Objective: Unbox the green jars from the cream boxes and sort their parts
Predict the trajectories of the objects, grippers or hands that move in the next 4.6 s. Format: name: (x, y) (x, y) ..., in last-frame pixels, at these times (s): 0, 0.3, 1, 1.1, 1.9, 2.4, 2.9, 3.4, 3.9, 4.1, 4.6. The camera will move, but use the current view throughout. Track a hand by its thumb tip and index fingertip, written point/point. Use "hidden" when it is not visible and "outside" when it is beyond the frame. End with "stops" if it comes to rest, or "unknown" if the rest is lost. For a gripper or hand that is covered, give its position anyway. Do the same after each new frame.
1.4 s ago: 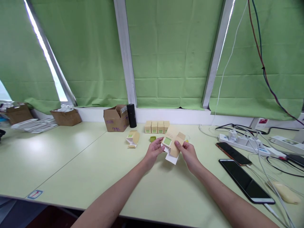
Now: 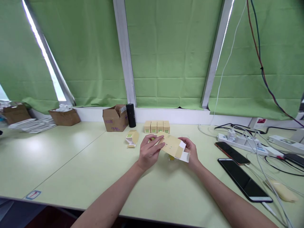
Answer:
cream cardboard box: (173, 147) (173, 145) (141, 135) (141, 137) stops
green jar lid: (171, 157) (171, 157) (171, 157) (171, 157) (171, 157) (171, 157) (172, 151) (168, 145) (173, 142) (172, 143) (167, 146)
clear jar body: (171, 160) (171, 160) (171, 160) (171, 160) (171, 160) (171, 160) (172, 157) (168, 149) (175, 144) (175, 142) (170, 146)
left hand: (162, 147)/(165, 145) (162, 145)/(164, 143) (140, 132)/(137, 135) (140, 133)/(137, 136) (142, 139)/(139, 134) (170, 160)/(171, 146) (172, 158)/(170, 150) (169, 146)/(169, 147) (163, 140)/(166, 144) (162, 140)/(165, 144) (165, 145)/(164, 142)

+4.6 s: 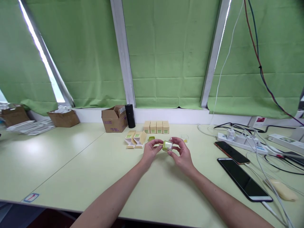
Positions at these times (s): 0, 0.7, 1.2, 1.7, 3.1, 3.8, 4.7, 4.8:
green jar lid: (165, 146) (166, 149) (165, 149) (155, 141) (153, 141) (154, 142) (161, 150) (162, 150)
clear jar body: (169, 146) (167, 153) (167, 152) (168, 149) (190, 138) (190, 137) (191, 139) (191, 139)
pale pink sponge insert: (168, 146) hidden hidden (159, 141) (157, 141) (158, 142) (165, 149) (165, 149)
left hand: (164, 146)/(163, 143) (164, 146)/(164, 147) (163, 145)/(162, 147) (155, 137)/(152, 140) (152, 141)/(151, 142) (154, 141)/(152, 142) (161, 148)/(160, 149) (161, 147)/(160, 149)
right hand: (168, 150)/(172, 139) (165, 154)/(167, 143) (166, 154)/(168, 144) (169, 154)/(170, 142) (193, 141)/(188, 134) (188, 140)/(187, 130) (169, 153)/(162, 147) (169, 152)/(162, 146)

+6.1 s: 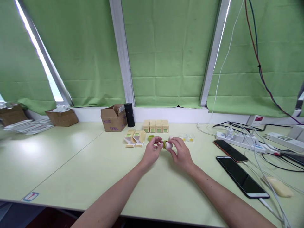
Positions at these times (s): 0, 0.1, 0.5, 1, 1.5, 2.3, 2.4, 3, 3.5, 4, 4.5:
left hand: (163, 143)/(162, 140) (166, 145)/(165, 141) (166, 145)/(167, 141) (167, 146)/(169, 143) (165, 147)/(170, 146) (166, 147)/(169, 150) (165, 147)/(169, 149) (165, 151)/(165, 143) (166, 150)/(166, 145) (165, 147)/(167, 141) (165, 146)/(170, 146)

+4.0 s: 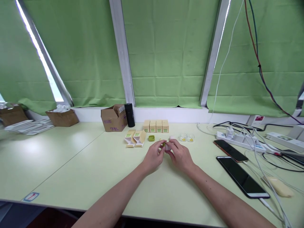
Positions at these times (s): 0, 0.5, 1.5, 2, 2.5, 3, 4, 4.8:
green jar lid: (164, 145) (164, 146) (165, 145) (165, 146) (164, 142) (162, 141) (156, 138) (157, 137)
pale pink sponge insert: (168, 148) (166, 147) (169, 145) (169, 143) (179, 137) (179, 137) hidden (172, 137)
pale pink sponge insert: (172, 137) (172, 137) (172, 137) (172, 137) (172, 137) (172, 137) (165, 136) (166, 136)
left hand: (165, 147)/(167, 142) (165, 146)/(170, 146) (168, 148)/(169, 144) (167, 147)/(167, 144) (163, 145)/(162, 138) (162, 144)/(160, 137) (156, 140)/(154, 135) (157, 140)/(154, 134)
right hand: (169, 149)/(165, 144) (169, 150)/(164, 144) (169, 146)/(168, 143) (170, 142)/(169, 141) (183, 135)/(178, 137) (176, 139)/(177, 133) (168, 138)/(165, 137) (174, 138)/(172, 137)

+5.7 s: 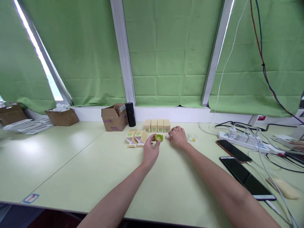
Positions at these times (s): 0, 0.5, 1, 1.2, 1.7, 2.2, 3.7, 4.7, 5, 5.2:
green jar lid: (159, 137) (158, 138) (164, 141) (167, 143) (169, 144) stops
left hand: (159, 140)/(156, 134) (159, 140)/(156, 134) (165, 146)/(162, 139) (168, 148)/(165, 141) (172, 150)/(166, 145) (171, 147)/(169, 146) (167, 147)/(168, 146) (168, 148)/(168, 148) (168, 148)/(166, 140) (169, 150)/(166, 139)
right hand: (170, 138)/(169, 134) (172, 139)/(169, 131) (168, 152)/(169, 147) (167, 151)/(170, 144) (172, 151)/(171, 142) (171, 150)/(173, 141) (171, 151)/(171, 141) (169, 152)/(169, 142) (171, 148)/(169, 139) (172, 150)/(170, 139)

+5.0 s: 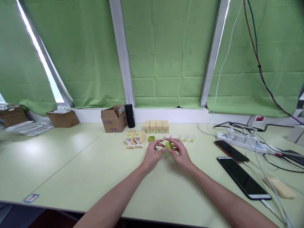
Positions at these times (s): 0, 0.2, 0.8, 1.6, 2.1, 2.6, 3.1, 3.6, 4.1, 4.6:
green jar lid: (169, 146) (168, 146) (167, 150) (168, 151) (168, 149) (167, 148) (162, 144) (154, 137) (153, 136) (151, 136)
left hand: (166, 149)/(164, 141) (167, 150)/(164, 140) (167, 154)/(167, 145) (168, 154)/(171, 147) (167, 153)/(170, 145) (166, 152)/(169, 144) (161, 148)/(162, 140) (154, 136)/(153, 136) (150, 135)/(152, 137) (148, 134)/(151, 138)
right hand: (169, 148)/(167, 140) (170, 150)/(168, 139) (170, 151)/(166, 149) (172, 150)/(169, 152) (172, 148)/(169, 150) (172, 148)/(169, 151) (171, 149)/(168, 150) (172, 143)/(169, 145) (164, 136)/(162, 138) (162, 141)/(160, 141)

